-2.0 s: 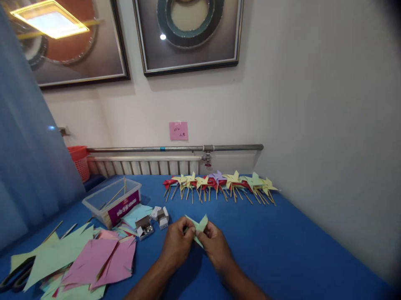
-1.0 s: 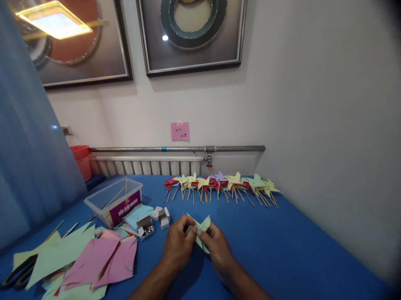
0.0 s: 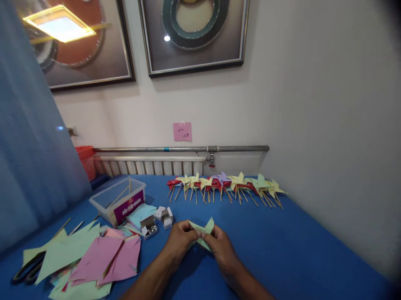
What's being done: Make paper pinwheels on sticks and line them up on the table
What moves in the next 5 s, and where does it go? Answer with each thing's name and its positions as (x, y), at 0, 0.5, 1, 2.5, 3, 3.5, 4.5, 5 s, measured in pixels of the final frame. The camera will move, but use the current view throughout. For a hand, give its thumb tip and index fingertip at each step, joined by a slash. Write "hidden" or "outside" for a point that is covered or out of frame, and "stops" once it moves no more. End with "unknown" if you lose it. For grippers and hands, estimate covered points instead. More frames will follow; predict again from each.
light green paper pinwheel: (204, 232) (203, 232) (203, 230) (195, 233) (196, 233) (204, 224) stops
left hand: (204, 232)/(200, 233) (203, 231)/(198, 232) (194, 221)/(191, 225) unknown
right hand: (198, 230)/(195, 226) (199, 228)/(198, 226) (201, 227)/(200, 225) (197, 235)/(200, 236) (197, 233)/(197, 231) (202, 223)/(202, 218) (201, 219)/(204, 218) (201, 219)/(205, 219)

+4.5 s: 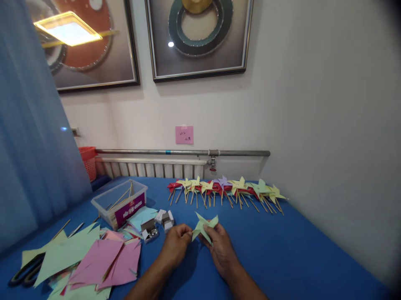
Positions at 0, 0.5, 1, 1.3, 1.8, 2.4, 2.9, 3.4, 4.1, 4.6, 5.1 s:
light green paper pinwheel: (204, 226) (204, 226) (204, 227) (204, 227) (204, 227) (204, 227) (204, 227) (204, 227) (205, 227) (205, 225) (213, 222)
left hand: (194, 233)/(192, 238) (194, 235)/(191, 240) (193, 234)/(191, 239) (192, 234)/(190, 239) (192, 233)/(190, 239) (193, 233)/(191, 240) (192, 234)/(191, 240) (192, 234)/(191, 240) (197, 233)/(194, 241) (195, 232)/(194, 240) (187, 237)/(191, 242)
right hand: (202, 223)/(205, 222) (203, 223)/(206, 224) (202, 224)/(205, 224) (202, 224)/(205, 224) (202, 224)/(205, 224) (201, 225)/(204, 224) (201, 224)/(204, 223) (201, 224)/(204, 224) (203, 223)/(205, 223) (205, 221)/(206, 220) (213, 217)/(216, 218)

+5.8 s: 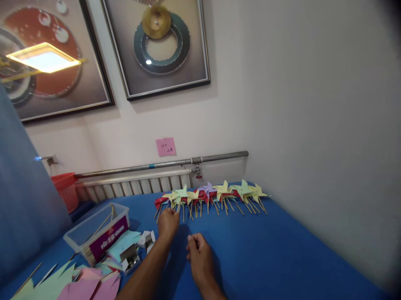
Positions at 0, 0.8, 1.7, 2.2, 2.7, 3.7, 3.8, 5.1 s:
pink paper square: (78, 291) (78, 291) (78, 291) (78, 291) (72, 299) outside outside (180, 249)
left hand: (174, 214)/(177, 217) (180, 267)/(185, 276) outside outside outside outside outside (174, 240)/(170, 242)
right hand: (188, 233)/(188, 244) (189, 234)/(189, 245) (182, 239)/(185, 248) stops

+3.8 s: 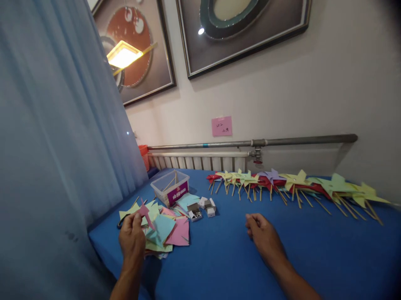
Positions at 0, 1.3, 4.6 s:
pink paper square: (145, 214) (245, 222) (244, 222)
left hand: (139, 213)/(141, 213) (240, 211)/(233, 212) (234, 219)/(240, 222)

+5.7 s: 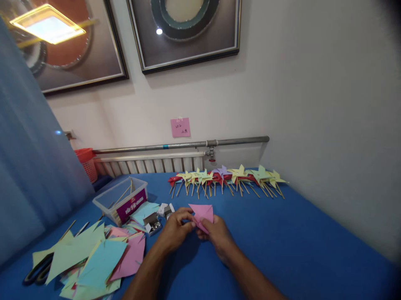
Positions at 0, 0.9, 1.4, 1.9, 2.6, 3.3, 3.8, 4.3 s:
left hand: (193, 224)/(197, 225) (190, 221)/(194, 225) (191, 221)/(193, 224) (198, 217)/(195, 220) (196, 214)/(191, 220) (196, 213)/(191, 221) (195, 212)/(191, 222) (198, 216)/(195, 221)

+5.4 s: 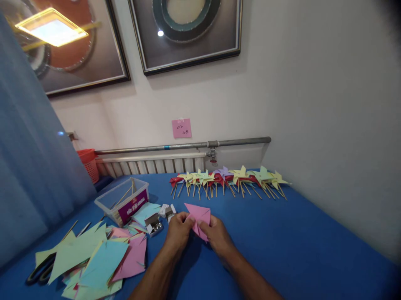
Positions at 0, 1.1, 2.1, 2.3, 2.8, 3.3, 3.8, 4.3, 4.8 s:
left hand: (197, 216)/(192, 223) (192, 213)/(188, 220) (200, 216)/(194, 223) (200, 217)/(194, 223) (202, 220)/(196, 223) (197, 220)/(196, 226) (195, 223)/(195, 227) (194, 223)/(193, 227) (197, 227)/(195, 229)

